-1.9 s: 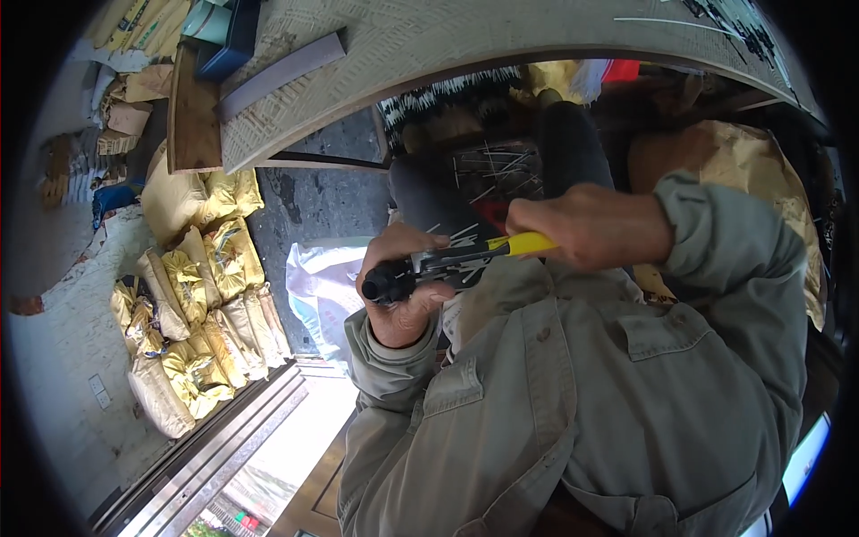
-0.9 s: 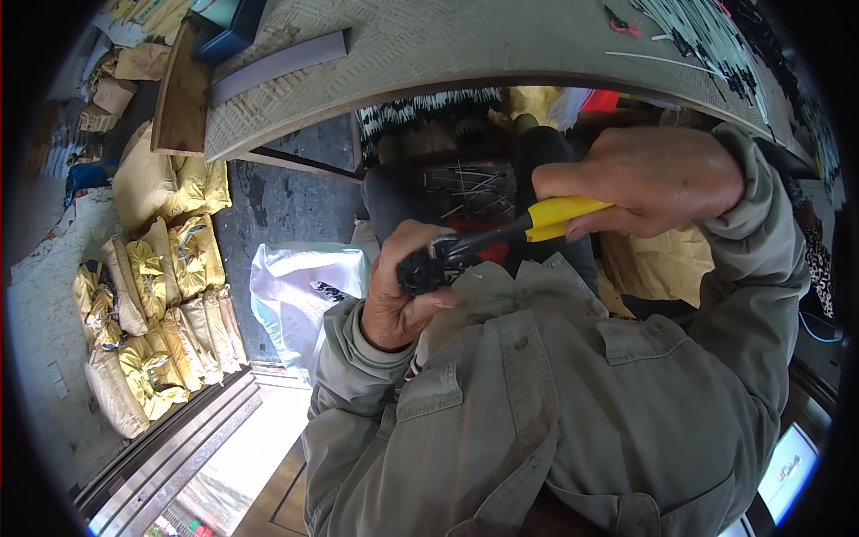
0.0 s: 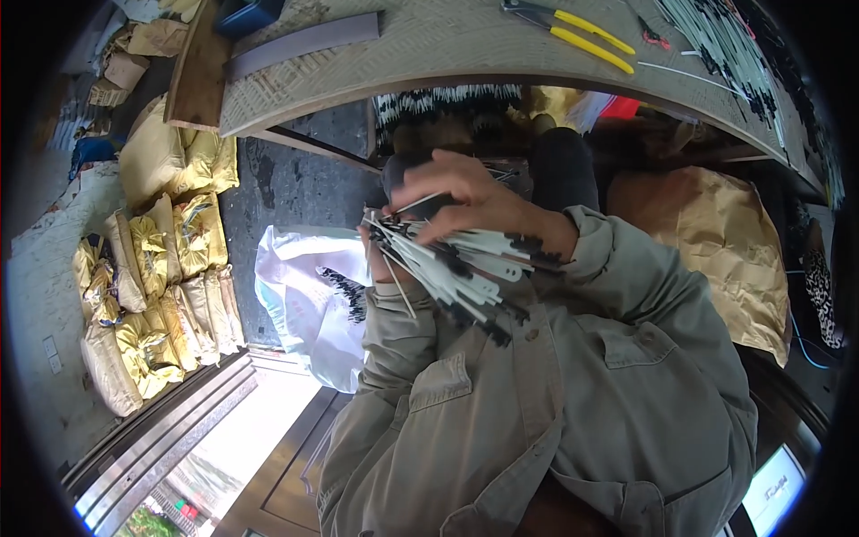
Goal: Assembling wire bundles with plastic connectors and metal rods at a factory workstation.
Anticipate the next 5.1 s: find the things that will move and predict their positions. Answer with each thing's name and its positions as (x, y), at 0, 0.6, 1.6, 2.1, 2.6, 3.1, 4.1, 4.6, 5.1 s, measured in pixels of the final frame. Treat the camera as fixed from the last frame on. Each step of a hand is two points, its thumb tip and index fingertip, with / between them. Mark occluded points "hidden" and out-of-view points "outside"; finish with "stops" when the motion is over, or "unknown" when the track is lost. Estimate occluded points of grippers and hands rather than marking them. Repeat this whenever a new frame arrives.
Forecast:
bundle of white ribs with black connectors: (450, 262) (495, 251) (498, 290) (491, 288) (491, 285) (427, 275) (430, 293) (439, 301) (444, 267)
left hand: (359, 223)/(395, 207) (456, 261)/(456, 234) (454, 271)/(443, 247) (465, 271)/(457, 242) (476, 277)/(473, 257) (402, 266)/(417, 255) (398, 282)/(424, 286) (407, 292)/(432, 305) (442, 272)/(442, 263)
right hand: (447, 248)/(416, 228) (490, 234)/(482, 237) (493, 297)/(511, 291) (485, 272)/(501, 270) (487, 259)/(499, 262) (420, 260)/(423, 250) (442, 288)/(441, 256) (450, 300)/(449, 263) (463, 263)/(464, 237)

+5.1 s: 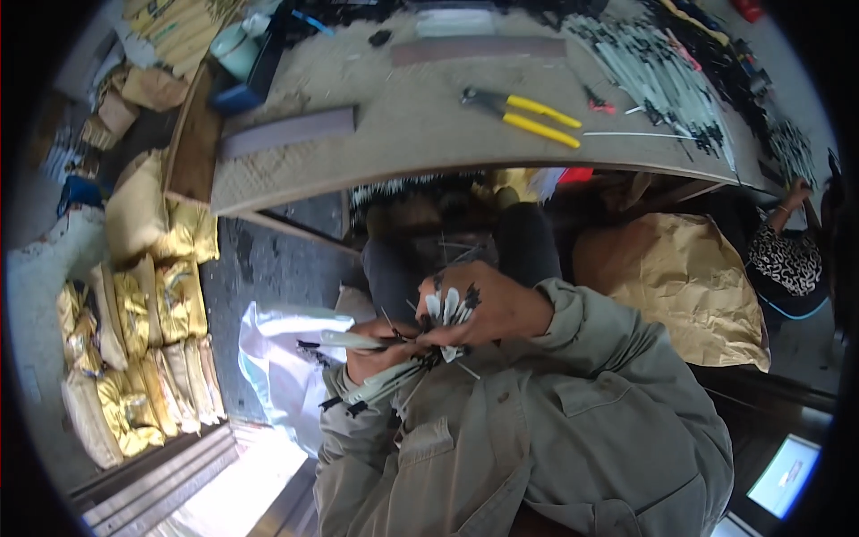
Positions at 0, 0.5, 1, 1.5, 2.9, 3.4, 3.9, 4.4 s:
bundle of white ribs with black connectors: (416, 342) (408, 324) (403, 327) (398, 335) (457, 358) (467, 358) (465, 359) (459, 361)
black plastic tubular hub: hidden hidden hidden (350, 26) (467, 347) (471, 340) (469, 341) (462, 344)
left hand: (415, 346)/(414, 338) (414, 330)/(408, 309) (405, 338)/(415, 319) (400, 345)/(409, 336) (462, 364)/(462, 343) (472, 353)/(451, 333) (470, 357)/(448, 339) (457, 367)/(444, 349)
right hand: (432, 338)/(432, 315) (428, 316)/(416, 273) (378, 24)/(384, 15) (391, 11)/(388, 7) (488, 350)/(464, 306) (478, 335)/(469, 332) (474, 334)/(474, 330) (468, 336)/(471, 336)

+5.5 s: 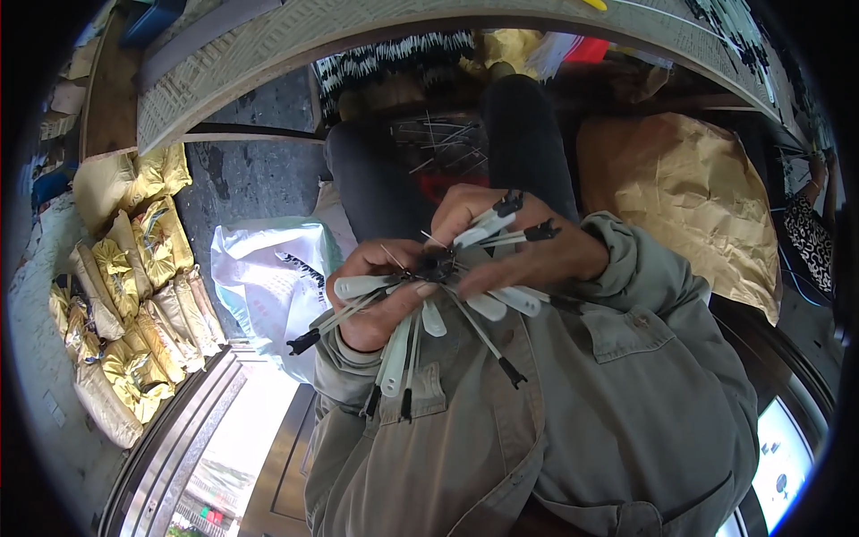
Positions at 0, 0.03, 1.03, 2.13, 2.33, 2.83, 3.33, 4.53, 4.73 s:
bundle of white ribs with black connectors: (432, 285) (435, 284) (448, 304) (437, 299) (432, 279) (372, 224) (407, 254) (397, 288) (400, 313)
black plastic tubular hub: (435, 263) (435, 265) (456, 297) (446, 295) (438, 277) (370, 207) (395, 245) (400, 285) (401, 304)
left hand: (430, 287)/(411, 262) (429, 286)/(410, 258) (430, 310)/(430, 282) (427, 285)/(411, 269) (421, 271)/(414, 237) (390, 273)/(332, 235) (405, 263)/(371, 261) (438, 309)/(401, 253) (426, 349)/(415, 282)
right hand: (452, 280)/(452, 249) (455, 284)/(453, 248) (477, 310)/(461, 277) (460, 310)/(439, 263) (460, 306)/(437, 256) (369, 235)/(377, 194) (407, 272)/(411, 227) (474, 287)/(430, 230) (440, 289)/(432, 284)

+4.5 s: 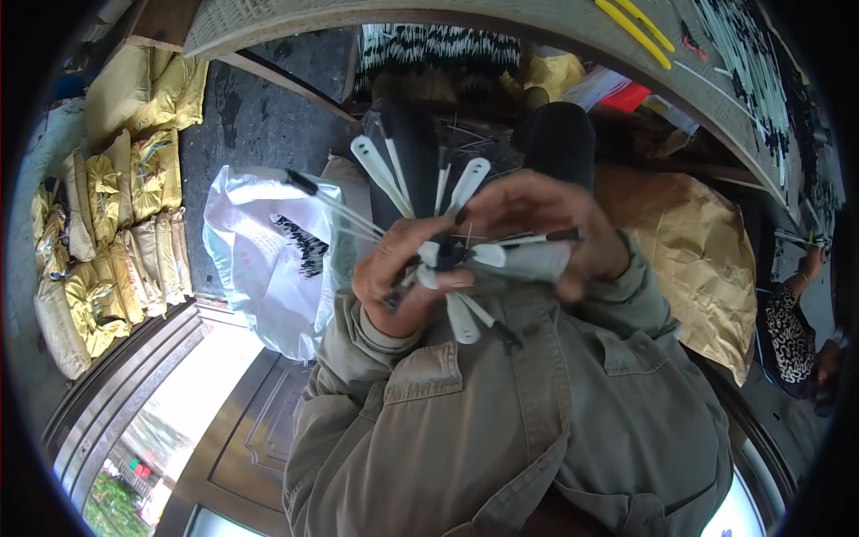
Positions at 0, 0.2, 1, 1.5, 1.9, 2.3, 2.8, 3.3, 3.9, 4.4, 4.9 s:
yellow-handled cutting pliers: (620, 13) (620, 13) (620, 13) (620, 13) (620, 13) outside (544, 202) (526, 233) (536, 271) (538, 231) (535, 278)
bundle of white ribs with black connectors: (443, 255) (430, 285) (449, 307) (451, 289) (432, 242) (451, 236) (432, 260) (434, 271) (440, 285) (442, 274) (434, 280)
black plastic tubular hub: (447, 252) (433, 276) (451, 302) (447, 291) (423, 244) (446, 236) (426, 260) (429, 271) (433, 281) (440, 273) (432, 280)
left hand: (474, 287)/(449, 223) (456, 324)/(456, 256) (480, 338)/(464, 274) (491, 298)/(467, 259) (452, 235)/(443, 226) (482, 245)/(476, 215) (459, 250)/(452, 231) (460, 266)/(465, 234) (470, 332)/(476, 260) (486, 292)/(477, 228) (475, 319)/(475, 249)
right hand: (532, 267)/(494, 206) (472, 272)/(461, 266) (473, 312)/(464, 279) (461, 278)/(478, 264) (624, 42)/(642, 41) (628, 15)/(639, 17) (539, 166)/(533, 157) (535, 238)/(535, 217) (580, 291)/(552, 261) (549, 206)/(554, 199) (578, 333)/(534, 274)

